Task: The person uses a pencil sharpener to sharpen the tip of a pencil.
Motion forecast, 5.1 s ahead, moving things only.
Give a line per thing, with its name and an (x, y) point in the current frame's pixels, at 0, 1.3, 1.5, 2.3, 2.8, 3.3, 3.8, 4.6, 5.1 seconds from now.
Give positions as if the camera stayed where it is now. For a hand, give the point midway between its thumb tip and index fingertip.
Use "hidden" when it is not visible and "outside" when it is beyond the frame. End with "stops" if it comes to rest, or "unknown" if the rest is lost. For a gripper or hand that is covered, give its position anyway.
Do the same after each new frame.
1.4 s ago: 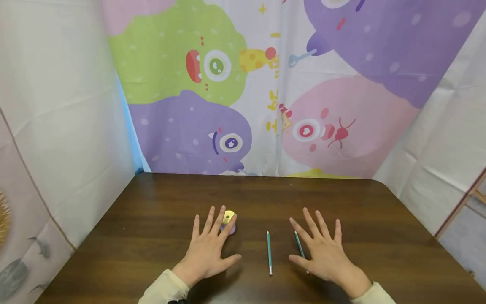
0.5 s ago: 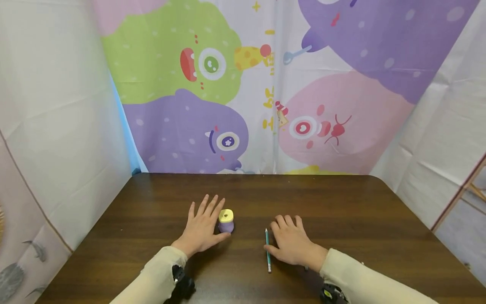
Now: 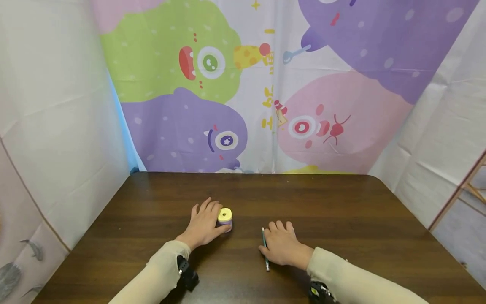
purple and yellow pencil sharpener: (225, 220) (225, 201) (228, 202) (236, 211) (241, 217) (246, 221) (247, 223) (245, 224) (246, 227)
teal pencil with eraser: (266, 249) (273, 208) (275, 207) (276, 210) (273, 217) (272, 221) (271, 223) (269, 223) (271, 228)
left hand: (226, 214) (225, 202) (230, 203) (242, 207) (245, 215) (246, 219) (248, 221) (247, 221) (248, 224)
right hand: (260, 241) (271, 210) (271, 208) (271, 209) (267, 216) (264, 219) (260, 222) (258, 219) (261, 225)

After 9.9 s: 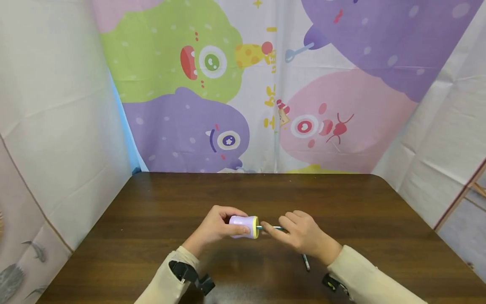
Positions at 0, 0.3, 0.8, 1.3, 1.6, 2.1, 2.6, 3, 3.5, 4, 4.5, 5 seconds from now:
teal pencil with eraser: (270, 227) (267, 227) (272, 232) (268, 226) (271, 227) (271, 227) (269, 231) (268, 227) (270, 230) (271, 227) (273, 238) (268, 226)
right hand: (261, 222) (259, 221) (264, 227) (260, 220) (261, 222) (259, 224) (260, 226) (260, 223) (263, 225) (260, 225) (266, 231) (261, 222)

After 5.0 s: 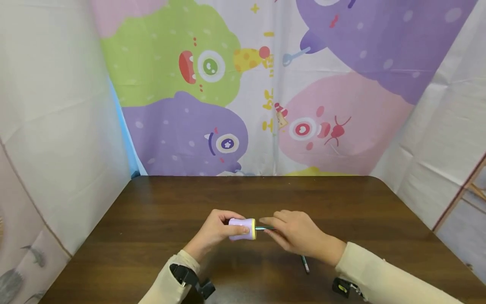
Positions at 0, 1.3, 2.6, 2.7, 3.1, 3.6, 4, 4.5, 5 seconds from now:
purple and yellow pencil sharpener: (242, 229) (247, 235) (242, 228) (243, 228) (243, 229) (244, 229) (243, 228) (244, 230) (249, 236)
teal pencil with eraser: (267, 228) (272, 238) (266, 227) (266, 228) (267, 228) (268, 229) (266, 226) (267, 230) (273, 240)
right hand: (259, 224) (264, 232) (256, 222) (255, 223) (261, 227) (259, 222) (260, 222) (258, 226) (268, 231)

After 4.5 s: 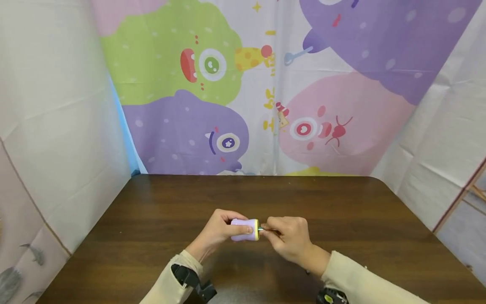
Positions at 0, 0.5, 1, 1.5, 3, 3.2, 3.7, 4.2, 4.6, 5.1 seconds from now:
teal pencil with eraser: (268, 230) (274, 240) (270, 228) (271, 231) (268, 226) (267, 226) (268, 227) (270, 228) (272, 232) (266, 220)
right hand: (258, 226) (268, 231) (260, 223) (262, 223) (257, 220) (259, 222) (261, 221) (263, 228) (263, 228) (257, 217)

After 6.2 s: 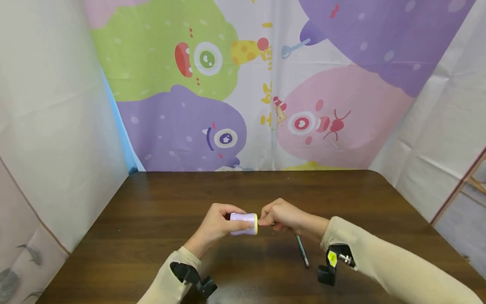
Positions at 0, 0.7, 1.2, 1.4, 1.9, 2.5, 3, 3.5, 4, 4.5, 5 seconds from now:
teal pencil with eraser: (268, 224) (268, 223) (269, 225) (271, 226) (283, 220) (305, 208) (312, 209) (312, 221) (309, 223) stops
right hand: (259, 222) (257, 222) (258, 224) (261, 223) (272, 218) (291, 198) (301, 199) (303, 211) (299, 215) stops

